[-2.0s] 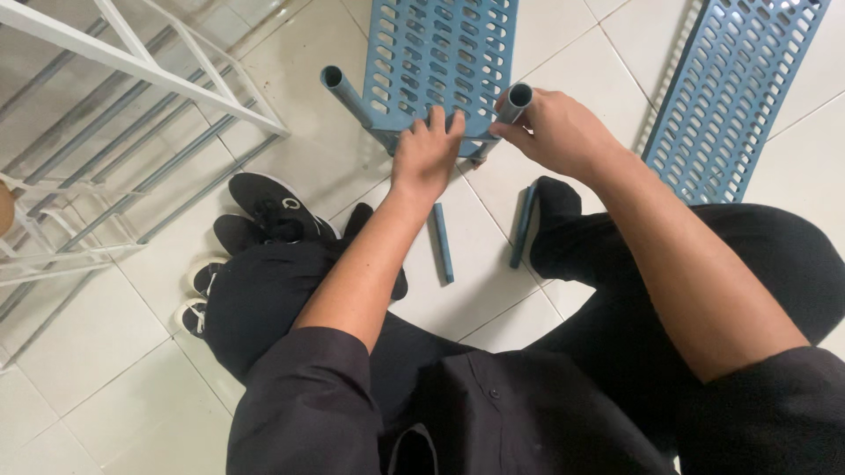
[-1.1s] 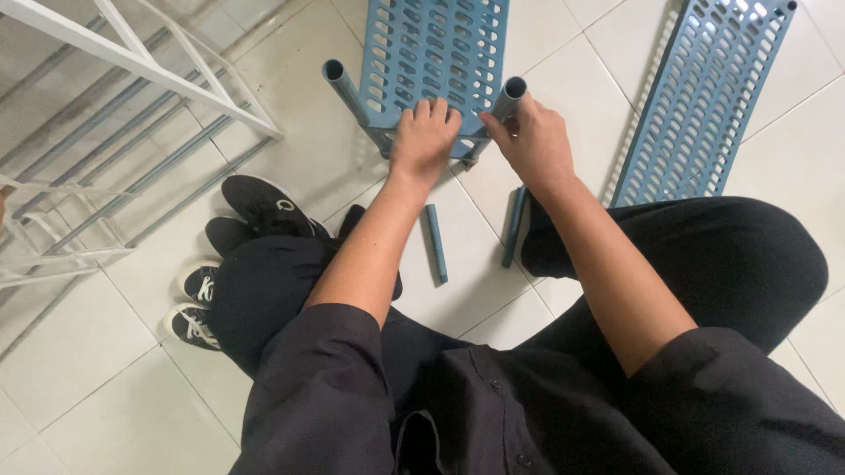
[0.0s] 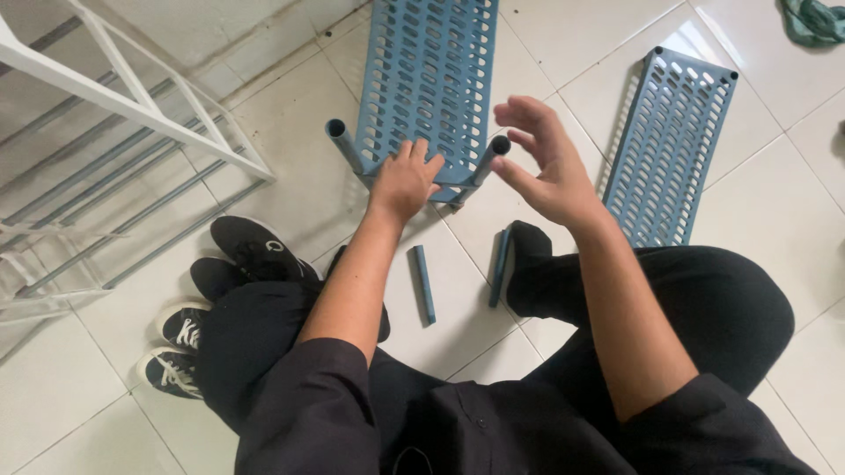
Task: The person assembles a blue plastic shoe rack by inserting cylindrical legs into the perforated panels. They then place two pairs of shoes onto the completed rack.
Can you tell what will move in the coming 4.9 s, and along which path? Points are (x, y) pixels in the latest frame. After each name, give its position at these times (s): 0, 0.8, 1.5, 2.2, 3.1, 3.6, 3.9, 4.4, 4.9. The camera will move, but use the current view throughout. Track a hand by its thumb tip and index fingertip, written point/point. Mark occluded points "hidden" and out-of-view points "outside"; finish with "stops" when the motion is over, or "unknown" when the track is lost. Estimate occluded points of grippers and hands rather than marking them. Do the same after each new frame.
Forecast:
left hand: (440, 189)/(435, 164) (452, 181)/(435, 148) (451, 179)/(444, 146) (445, 181)/(444, 154) (450, 170)/(459, 163) (453, 174)/(459, 165) (452, 173)/(458, 167) (419, 196)/(397, 163) (368, 168)/(361, 157)
right hand: (496, 157)/(508, 109) (492, 154)/(509, 134) (483, 172)/(486, 157) (471, 174)/(478, 153) (474, 171)/(486, 155) (482, 174)/(480, 156) (474, 170)/(488, 159) (486, 179)/(487, 147) (491, 157)/(480, 143)

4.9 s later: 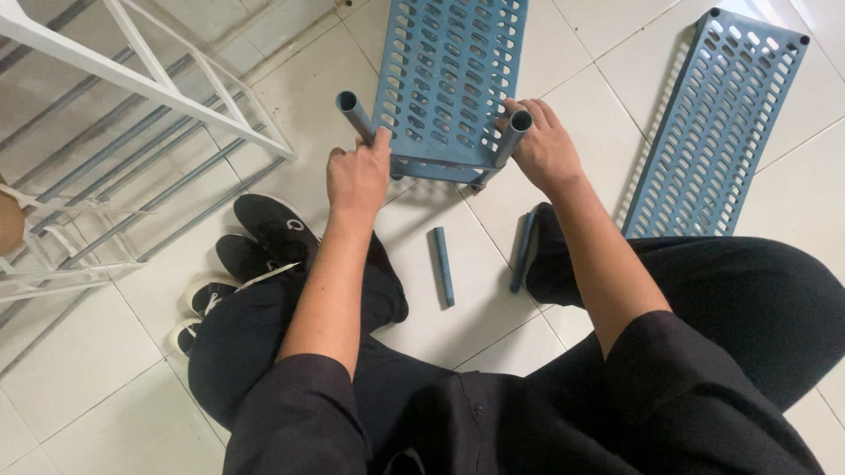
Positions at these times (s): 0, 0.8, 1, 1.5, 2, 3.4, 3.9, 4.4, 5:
blue perforated shoe rack frame: (453, 66) (557, 96) (557, 92) (551, 64) (537, 47) (512, 77) stops
blue plastic leg tube: (510, 141) (443, 199) (443, 193) (392, 124) (363, 92) (297, 111) stops
blue plastic leg tube: (522, 253) (522, 253) (522, 253) (522, 253) (522, 253) (522, 253) (508, 227) (483, 239) (518, 174)
left hand: (385, 151)/(377, 141) (422, 227)/(413, 147) (458, 211)/(411, 137) (411, 157)/(379, 112) (408, 179)/(377, 155) (424, 247)/(428, 229) (434, 244)/(440, 227) (436, 252)/(436, 233) (458, 168)/(448, 161)
right hand: (513, 139)/(502, 123) (474, 204)/(477, 176) (497, 193)/(506, 156) (542, 159)/(546, 112) (559, 144)/(571, 88) (495, 249)/(501, 228) (474, 241)/(502, 221) (476, 260)/(474, 242) (501, 183)/(519, 170)

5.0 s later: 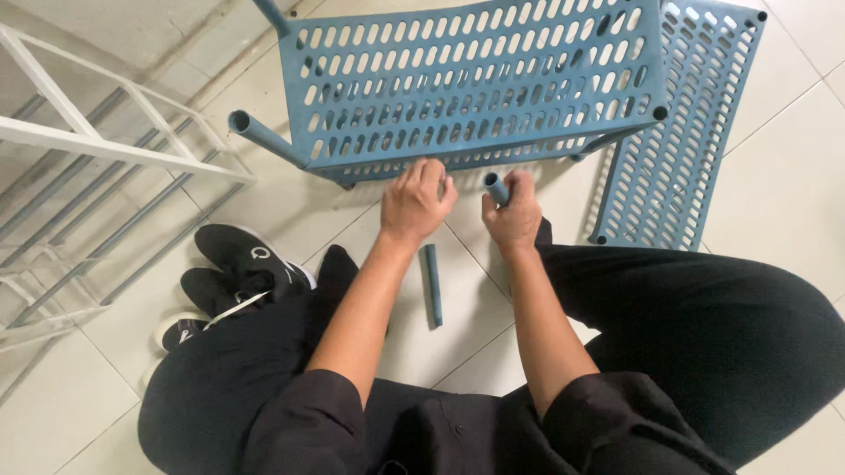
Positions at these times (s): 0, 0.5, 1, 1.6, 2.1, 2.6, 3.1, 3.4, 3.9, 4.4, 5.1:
blue perforated shoe rack frame: (478, 86) (478, 94) (462, 119) (423, 148) (434, 139) (422, 129) stops
blue plastic leg tube: (271, 142) (280, 151) (247, 160) (213, 198) (221, 187) stops
blue plastic leg tube: (502, 195) (594, 151) (576, 186) (659, 155) (658, 152) (631, 171) (639, 188) (633, 179) (626, 165) (632, 168) (620, 166)
left hand: (445, 182)/(434, 177) (387, 177)/(359, 126) (357, 186)/(329, 144) (411, 213)/(389, 172) (510, 225)/(530, 175) (525, 198)/(532, 156) (514, 183)/(543, 158) (516, 181)/(543, 154) (525, 180)/(555, 152) (514, 176)/(544, 151) (513, 181)/(547, 154)
right hand: (491, 192)/(507, 177) (565, 158)/(556, 111) (549, 176)/(526, 161) (595, 139)/(612, 147) (610, 164)/(633, 156) (587, 181)/(599, 151) (608, 172)/(616, 144) (606, 162)/(604, 145) (597, 135)/(598, 154) (600, 144)/(610, 141) (587, 140)/(587, 156)

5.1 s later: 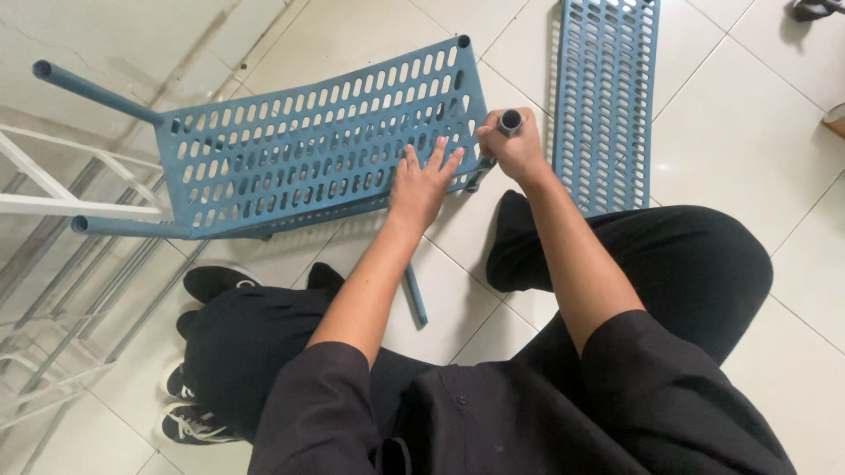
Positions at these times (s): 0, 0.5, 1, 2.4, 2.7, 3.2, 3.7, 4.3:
blue plastic leg tube: (496, 142) (494, 147) (501, 143) (489, 147) (488, 142) (480, 149) (488, 143) (487, 142)
left hand: (434, 180)/(458, 149) (439, 187)/(435, 135) (440, 185)/(436, 144) (426, 171)/(434, 143) (427, 169)/(437, 141) (435, 187)/(434, 145) stops
right hand: (481, 128)/(486, 142) (477, 142)/(485, 139) (480, 132)/(487, 141) (489, 148)/(492, 141) (484, 132)/(492, 148) (479, 150)/(485, 137) (473, 144)/(485, 148) (466, 129)/(478, 148)

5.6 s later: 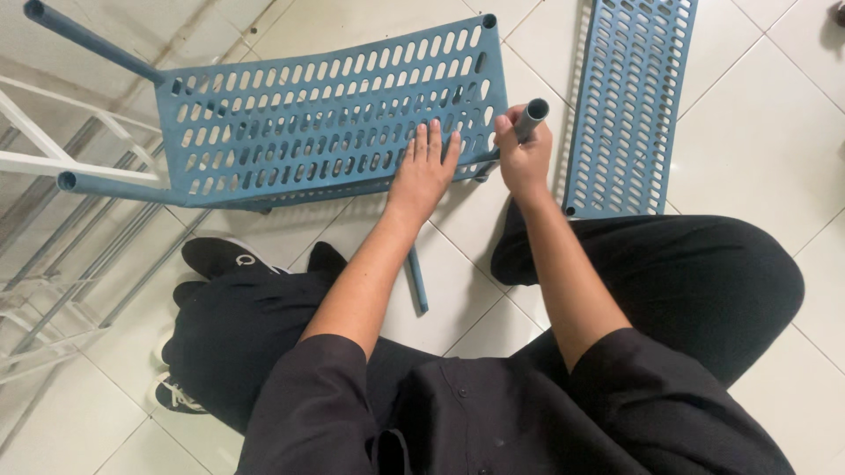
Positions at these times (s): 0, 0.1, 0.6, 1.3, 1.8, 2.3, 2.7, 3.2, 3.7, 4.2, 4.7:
blue perforated shoe rack frame: (334, 121) (334, 121) (334, 121) (334, 121) (334, 121) (334, 121) (334, 121) (348, 109) (342, 93) (321, 94) (322, 99)
blue plastic leg tube: (121, 190) (121, 190) (121, 190) (121, 190) (121, 190) (121, 190) (121, 190) (139, 172) (107, 108) (67, 64) (73, 78)
blue plastic leg tube: (520, 132) (518, 130) (525, 124) (509, 123) (509, 123) (509, 123) (509, 123) (526, 129) (519, 140) (480, 173) (473, 185)
blue plastic leg tube: (416, 276) (416, 276) (416, 276) (416, 276) (424, 269) (437, 227) (455, 197) (547, 104) (546, 137) (507, 158) (503, 160)
left hand: (440, 164)/(453, 131) (433, 167)/(451, 130) (422, 166)/(435, 127) (402, 235)/(418, 213) (389, 232)/(391, 213) (396, 217)/(399, 194) (407, 199)/(407, 169) (364, 192)/(339, 144) (360, 178)/(333, 135) (447, 192)/(426, 139) (494, 188)/(474, 163)
right hand: (500, 120)/(502, 130) (503, 128)/(507, 126) (502, 121)/(508, 139) (453, 209)/(462, 204) (433, 261)/(428, 248) (432, 228)/(432, 213) (452, 204)/(459, 170) (532, 98)/(558, 66) (518, 110)/(533, 111) (496, 118)/(489, 131) (478, 144)/(487, 145)

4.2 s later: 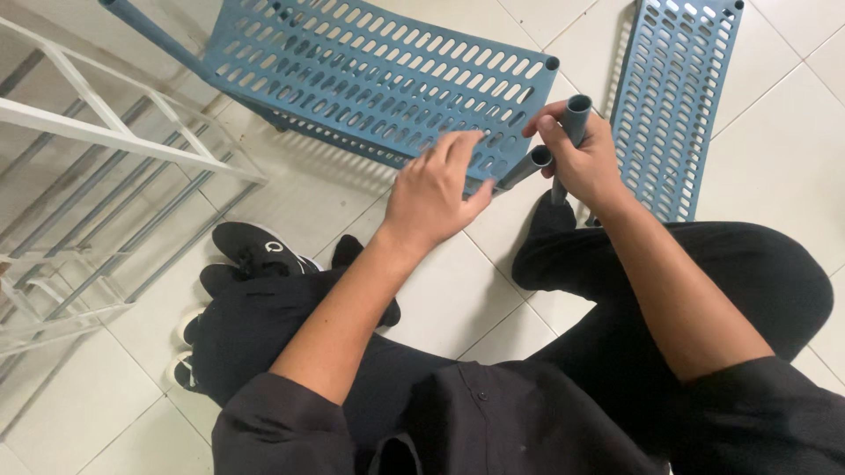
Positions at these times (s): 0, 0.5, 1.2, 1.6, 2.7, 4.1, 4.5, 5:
blue perforated shoe rack frame: (376, 82) (378, 87) (378, 91) (404, 84) (446, 81) (451, 96) stops
blue plastic leg tube: (153, 34) (161, 46) (156, 37) outside hidden hidden hidden hidden
blue plastic leg tube: (523, 169) (513, 181) (496, 208) (485, 217) (369, 156) (375, 148) stops
blue plastic leg tube: (569, 145) (553, 153) (574, 158) (587, 159) (529, 163) (515, 150) (521, 156) (527, 151)
left hand: (488, 186)/(473, 132) (534, 185)/(516, 159) (509, 217)/(501, 191) (495, 226)/(490, 205) (396, 168)/(382, 146) (438, 175)/(472, 148) (441, 174)/(475, 147) (458, 175)/(471, 146)
right hand: (542, 117)/(532, 130) (517, 143)/(526, 145) (539, 158)/(513, 129) (549, 166)/(542, 144) (502, 159)/(516, 146) (499, 128)/(506, 146) (504, 131)/(510, 146) (489, 149)/(493, 150)

